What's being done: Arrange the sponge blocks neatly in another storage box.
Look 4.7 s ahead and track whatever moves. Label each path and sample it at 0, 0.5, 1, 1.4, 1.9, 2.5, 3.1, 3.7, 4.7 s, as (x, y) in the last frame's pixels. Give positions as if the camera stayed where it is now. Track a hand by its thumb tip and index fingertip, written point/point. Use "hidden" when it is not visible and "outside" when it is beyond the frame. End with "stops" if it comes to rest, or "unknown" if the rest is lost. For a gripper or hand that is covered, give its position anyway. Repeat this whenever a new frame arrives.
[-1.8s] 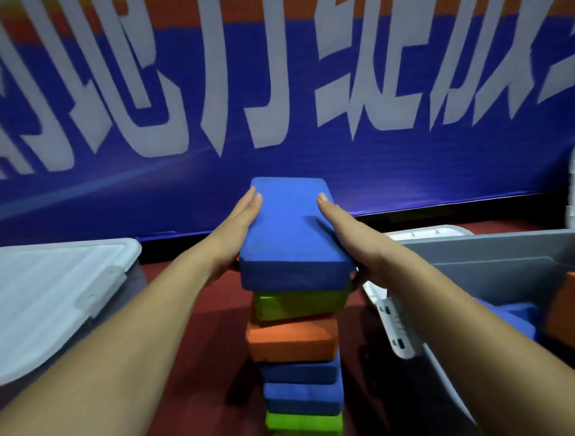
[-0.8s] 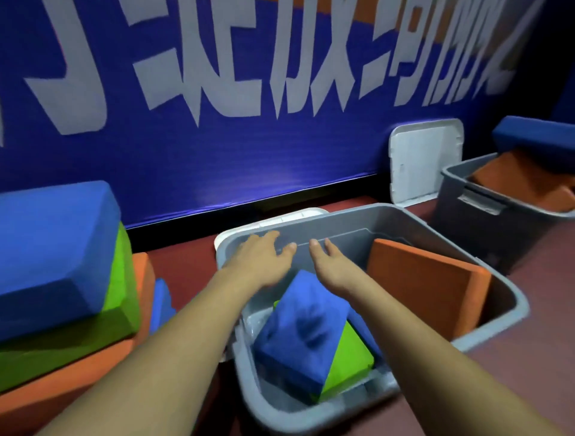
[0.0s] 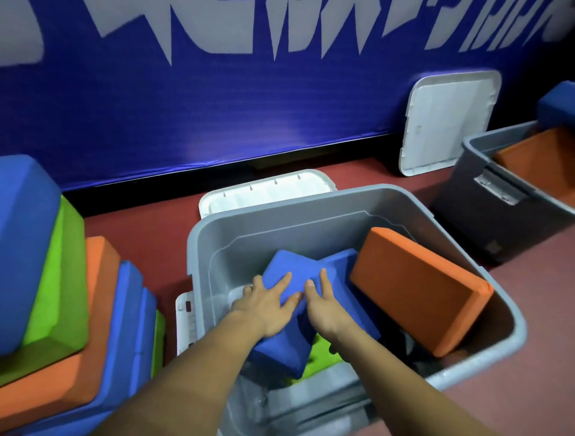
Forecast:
blue foam block: (289, 310) (271, 294) (256, 282) (252, 290) (240, 296) stops
green foam block: (319, 358) (319, 358) (319, 358) (319, 358) (319, 358) (319, 358) (297, 313) (298, 318) (333, 325)
left hand: (298, 294)/(288, 273) (263, 269)/(247, 237) (245, 261)/(225, 241) (241, 263)/(221, 246) (278, 275)/(268, 262) (333, 304)/(321, 300) (316, 325)/(298, 313) (311, 327)/(293, 316) (363, 334)/(327, 266)
right hand: (307, 281)/(323, 267) (294, 233)/(293, 231) (264, 254)/(266, 246) (259, 256)/(258, 252) (303, 269)/(305, 261) (326, 292)/(327, 288) (324, 308)/(320, 307) (319, 312)/(313, 309) (331, 254)/(339, 229)

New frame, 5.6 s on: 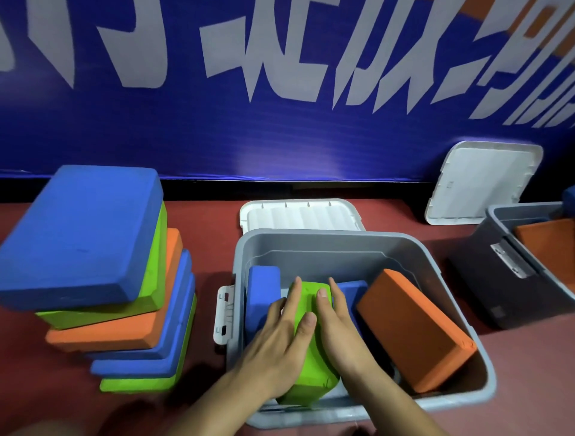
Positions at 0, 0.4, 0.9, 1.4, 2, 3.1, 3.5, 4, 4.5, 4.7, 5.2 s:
blue foam block: (263, 297) (263, 297) (263, 297) (270, 289) (267, 279) stops
green foam block: (311, 342) (322, 335) (330, 340) (330, 338) (330, 338) (329, 342) (334, 328) (287, 336) (269, 346) (267, 348) (277, 370)
left hand: (314, 312)/(302, 274) (331, 319)/(304, 289) (329, 314)/(310, 292) (283, 293)/(276, 281) (275, 268)/(264, 268) (335, 333)/(325, 308) (342, 312)/(332, 281) (289, 315)/(291, 277) (264, 330)/(259, 309) (265, 337)/(255, 317) (288, 304)/(280, 278)
right hand: (320, 288)/(329, 273) (333, 300)/(338, 289) (339, 304)/(343, 289) (299, 291)/(292, 283) (289, 270)/(273, 273) (343, 317)/(348, 302) (348, 296)/(349, 278) (300, 298)/(306, 269) (276, 317)/(284, 290) (273, 319)/(281, 293) (290, 305)/(293, 290)

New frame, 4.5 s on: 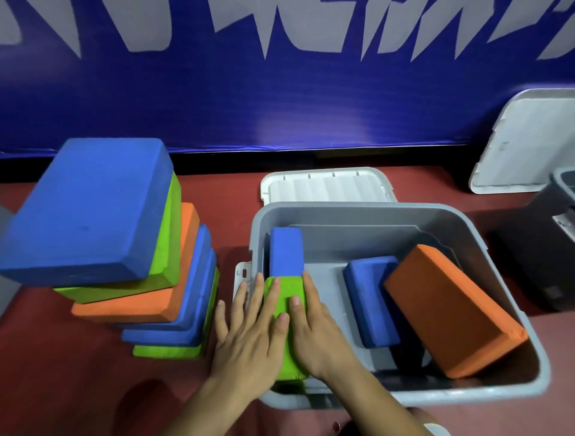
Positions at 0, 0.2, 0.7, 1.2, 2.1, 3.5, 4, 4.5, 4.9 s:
green foam block: (287, 325) (286, 327) (295, 350) (289, 358) (297, 351) (292, 319) stops
orange foam block: (453, 310) (453, 310) (453, 310) (453, 310) (453, 310) (441, 290) (434, 289) hidden hidden
left hand: (280, 310)/(276, 287) (282, 316)/(273, 295) (305, 285)/(299, 255) (309, 297)/(289, 267) (325, 298)/(291, 266) (495, 307)/(453, 278) (476, 310)/(444, 283) unknown
right hand: (293, 296)/(303, 268) (290, 299)/(300, 271) (309, 284)/(313, 268) (292, 300)/(304, 285) (299, 294)/(311, 273) (491, 295)/(496, 286) (477, 296)/(462, 296) unknown

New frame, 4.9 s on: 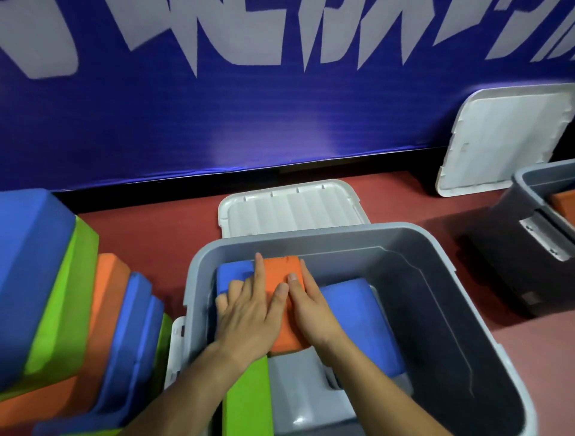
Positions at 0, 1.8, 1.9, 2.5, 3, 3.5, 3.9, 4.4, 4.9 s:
blue foam block: (361, 325) (361, 325) (361, 325) (386, 312) (381, 312) (397, 314) outside hidden (282, 418)

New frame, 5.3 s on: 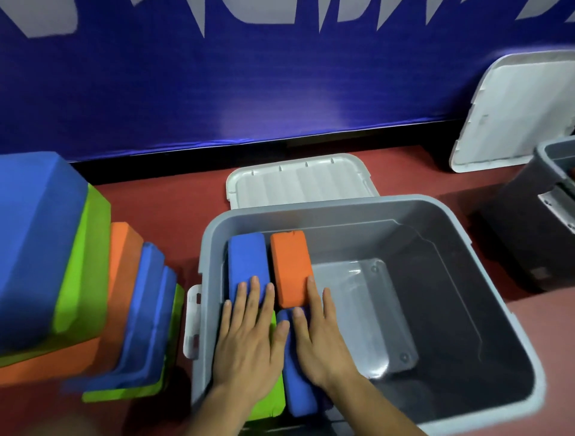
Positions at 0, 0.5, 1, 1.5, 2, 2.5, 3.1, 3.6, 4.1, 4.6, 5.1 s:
blue foam block: (36, 243) (36, 243) (36, 243) (36, 243) (36, 243) (36, 243) (41, 219) (286, 226) (287, 263) (314, 251) (479, 243)
green foam block: (84, 274) (84, 274) (84, 274) (84, 274) (84, 274) (84, 274) (86, 311) (282, 301) (239, 249) (232, 241) (274, 274)
blue foam block: (298, 364) (298, 361) (295, 370) (301, 378) (305, 375) stops
left hand: (280, 317)/(267, 293) (280, 317)/(268, 288) (278, 315)/(270, 291) (284, 312)/(275, 287) (211, 326)/(204, 283) outside outside (216, 304)/(219, 226) (240, 372)/(241, 289) (319, 399)/(306, 279) (552, 313)/(491, 217)
right hand: (295, 308)/(308, 276) (296, 307)/(304, 276) (290, 309)/(295, 276) (287, 307)/(294, 272) (243, 308)/(254, 263) outside/(44, 246) outside/(41, 228) (327, 271)/(302, 244) (338, 319)/(320, 284) (448, 356)/(396, 258) (557, 238)/(509, 213)

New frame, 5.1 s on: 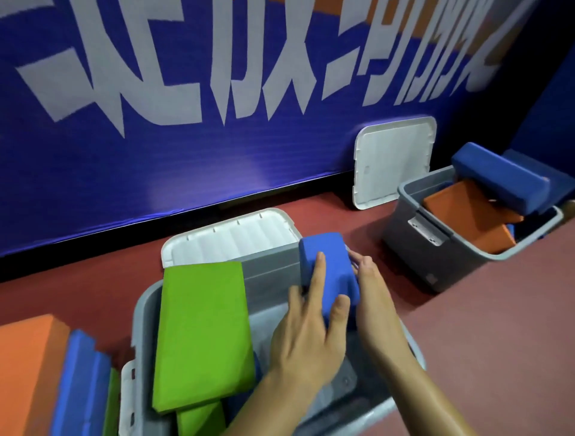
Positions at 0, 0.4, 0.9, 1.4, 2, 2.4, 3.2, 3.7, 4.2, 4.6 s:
blue foam block: (329, 272) (288, 286) (256, 292) (254, 299) (257, 311) stops
green foam block: (203, 333) (203, 333) (203, 333) (203, 333) (190, 337) (194, 339) (306, 387) (284, 382) (283, 388) (280, 389)
left hand: (346, 309)/(321, 256) (298, 293)/(281, 274) (275, 303)/(249, 290) (286, 312)/(278, 301) (219, 375)/(205, 353) (228, 375)/(213, 311) (306, 369)/(291, 317) (282, 374)/(265, 348) (260, 357)/(248, 336) (264, 362)/(244, 341)
right hand: (367, 260)/(343, 249) (305, 280)/(298, 269) (264, 295)/(271, 280) (273, 297)/(276, 280) (233, 355)/(228, 349) (257, 325)/(253, 296) (313, 327)/(307, 308) (288, 346)/(284, 334) (282, 339)/(284, 315) (275, 348)/(283, 319)

